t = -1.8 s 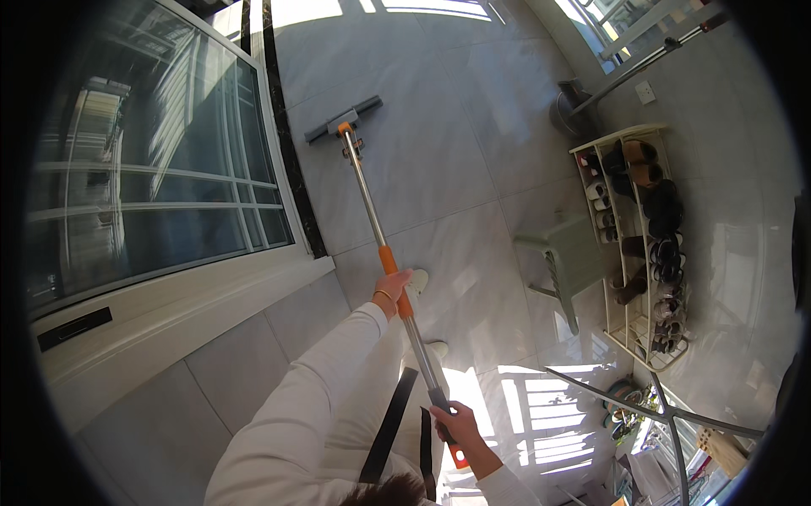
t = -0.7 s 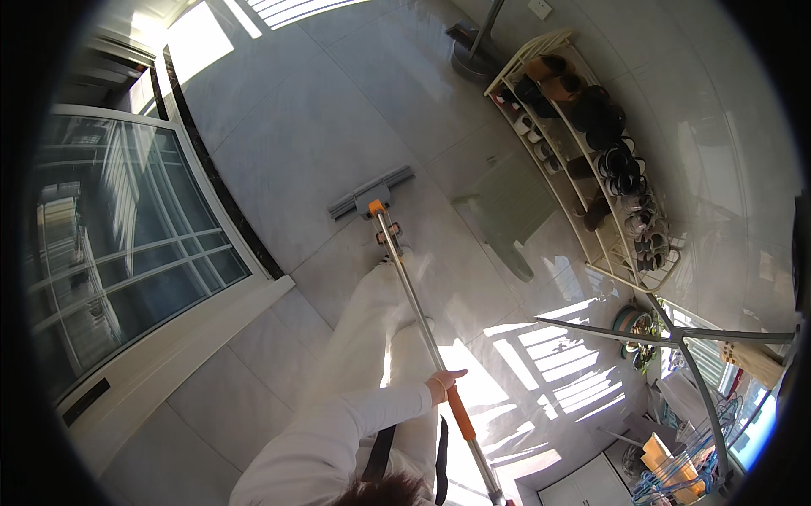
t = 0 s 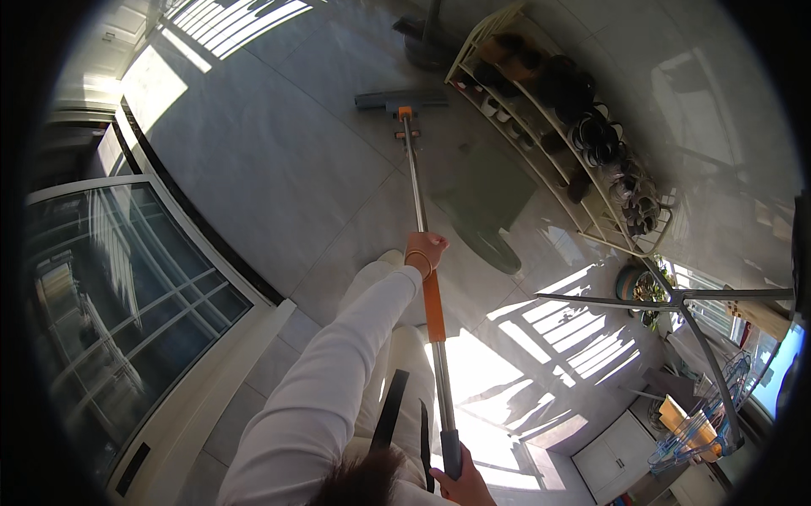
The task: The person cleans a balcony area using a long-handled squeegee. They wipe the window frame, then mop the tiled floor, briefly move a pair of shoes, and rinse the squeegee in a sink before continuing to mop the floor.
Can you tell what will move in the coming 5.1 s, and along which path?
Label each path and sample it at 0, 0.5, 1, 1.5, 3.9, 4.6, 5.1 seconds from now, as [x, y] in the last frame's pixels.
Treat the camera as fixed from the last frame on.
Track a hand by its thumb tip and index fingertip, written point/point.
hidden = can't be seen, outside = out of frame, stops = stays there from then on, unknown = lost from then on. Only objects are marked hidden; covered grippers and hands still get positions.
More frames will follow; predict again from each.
long-handled squeegee mop with orange grip: [422, 228] [417, 378] [428, 384] [443, 373] [481, 459] [475, 382] [532, 452]
left hand: [447, 244]/[444, 245] [440, 365]/[439, 365] [426, 324]/[426, 323] [431, 306]/[430, 311] [469, 476]/[466, 475] [467, 318]/[461, 317] [534, 444]/[531, 444]
right hand: [441, 464]/[444, 451] outside outside/[586, 496] [608, 504]/[609, 488] outside outside/[510, 483] outside

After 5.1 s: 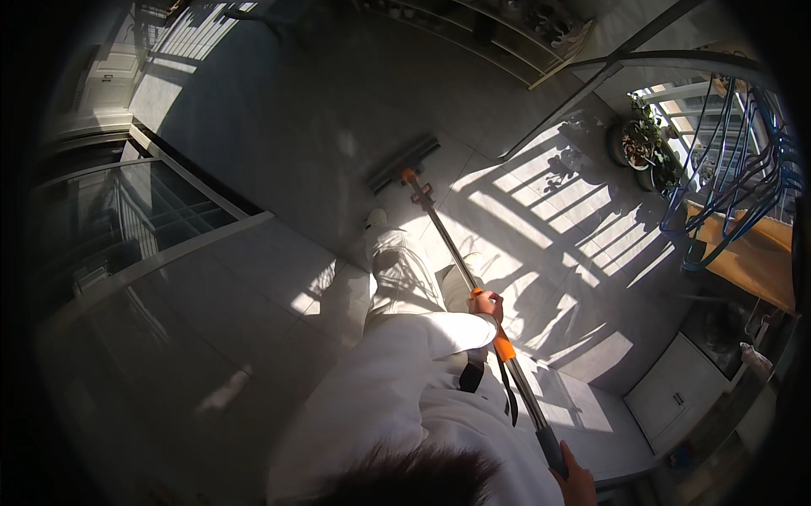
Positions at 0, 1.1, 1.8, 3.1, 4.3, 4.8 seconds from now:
long-handled squeegee mop with orange grip: [471, 283] [354, 241] [531, 323] [554, 367] [673, 398] [694, 407]
left hand: [497, 295]/[494, 297] [405, 239]/[405, 240] [561, 314]/[555, 319] [571, 332]/[567, 332] [658, 383]/[657, 379] [686, 393]/[684, 392]
right hand: [546, 472]/[564, 445] [468, 356]/[460, 324] [627, 418]/[633, 393] [636, 426]/[636, 412] [698, 448]/[695, 450] [721, 445]/[719, 445]

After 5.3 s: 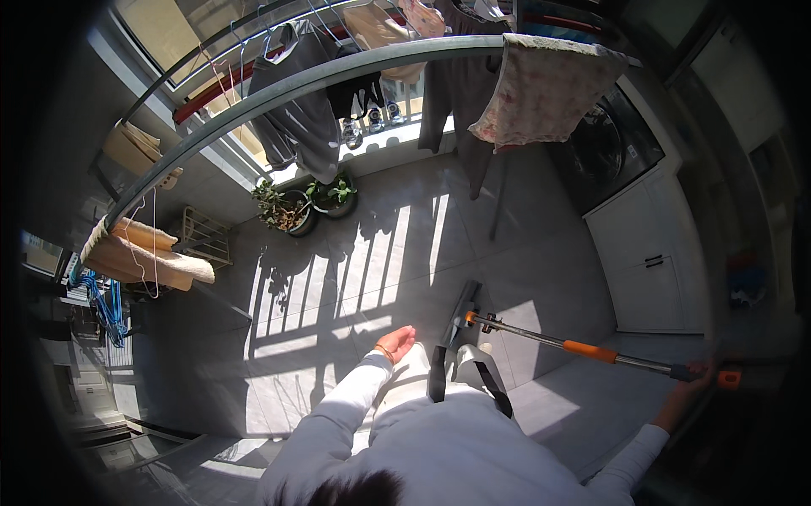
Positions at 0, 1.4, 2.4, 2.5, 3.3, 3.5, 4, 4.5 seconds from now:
long-handled squeegee mop with orange grip: [564, 344] [446, 332] hidden hidden hidden hidden hidden hidden
blue child's sneaker: [394, 114] [394, 114] [394, 114] [394, 114] [404, 130] [416, 168] [386, 201] [284, 163]
blue child's sneaker: [375, 119] [375, 119] [375, 119] [375, 119] [375, 119] [373, 122] [343, 195] [276, 226]
left hand: [408, 326]/[409, 327] [355, 305]/[358, 305] [312, 225]/[313, 228] [317, 221]/[319, 223] [376, 149]/[373, 149] [380, 141]/[377, 142] [348, 217]/[346, 214] [293, 245]/[290, 245]
right hand: [712, 359]/[705, 367] [476, 332]/[482, 314] [367, 156]/[377, 158] [375, 147]/[386, 150] [413, 139]/[406, 139] [426, 177]/[420, 178] [397, 195]/[395, 198] [290, 167]/[289, 171]

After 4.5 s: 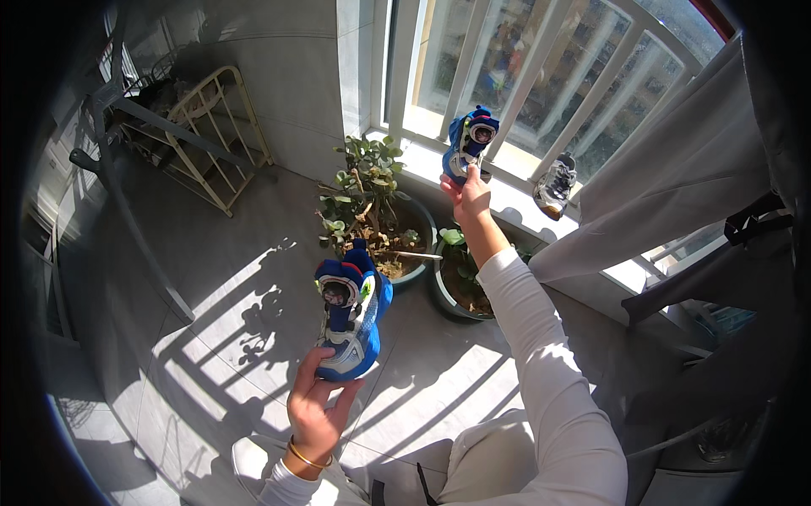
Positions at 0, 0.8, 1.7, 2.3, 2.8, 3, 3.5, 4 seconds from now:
blue child's sneaker: [469, 145] [466, 129] [465, 136] [465, 136] [465, 136] [465, 136] [465, 136] hidden
blue child's sneaker: [351, 314] [334, 311] [348, 297] [420, 107] [429, 113] [430, 112] hidden hidden
left hand: [358, 383]/[347, 381] [349, 385]/[338, 382] [364, 378]/[355, 374] [363, 384]/[348, 385] [357, 385]/[349, 384] [355, 386]/[352, 382] [393, 420]/[390, 412] outside
right hand: [472, 165]/[458, 169] [470, 138]/[463, 146] [359, 344]/[344, 330] [412, 125]/[412, 126] [425, 129]/[420, 135] [418, 140]/[422, 146] outside outside

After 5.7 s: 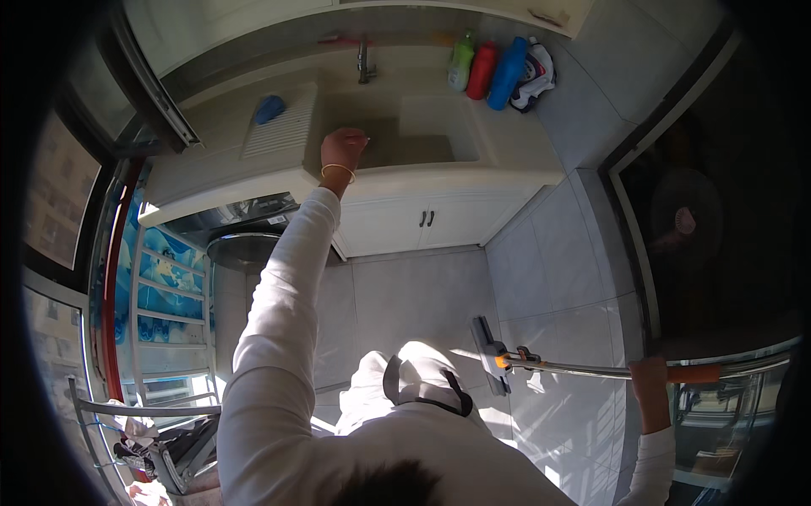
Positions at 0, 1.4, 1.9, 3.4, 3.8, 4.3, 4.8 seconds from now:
long-handled squeegee mop with orange grip: [608, 372] outside [405, 76] [348, 149] [284, 123] [326, 149] [353, 159]
left hand: [364, 141]/[362, 137] [416, 118]/[405, 125] [418, 131]/[417, 135] [359, 99]/[353, 123] [345, 185]/[353, 194] [362, 98]/[360, 104] [402, 141]/[397, 152]
right hand: [635, 372]/[635, 376] outside [470, 70]/[462, 50] [394, 212]/[390, 215] [411, 203]/[409, 209] [387, 203]/[391, 207] [377, 190]/[372, 189]

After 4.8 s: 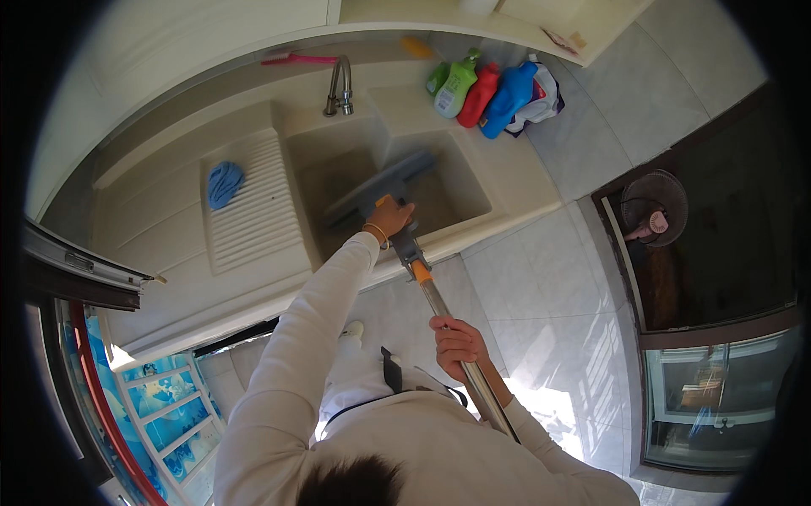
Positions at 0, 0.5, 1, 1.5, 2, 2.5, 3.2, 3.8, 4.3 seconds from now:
long-handled squeegee mop with orange grip: [440, 310] [428, 292] [426, 288] [469, 339] [506, 350] [490, 349] [455, 313] [436, 288] [430, 285]
left hand: [412, 204]/[403, 213] [407, 200]/[395, 213] [405, 191]/[390, 207] [415, 188]/[400, 210] [454, 359]/[463, 373] [383, 315]/[403, 340] [409, 192]/[405, 205] [402, 208]/[396, 209] [408, 195]/[394, 207]
right hand: [449, 316]/[450, 322] [441, 279]/[423, 290] [440, 277]/[426, 286] [493, 347]/[468, 348] [513, 345]/[512, 367] [493, 354]/[490, 364] [465, 329]/[461, 340] [448, 273]/[435, 289] [446, 272]/[432, 285]

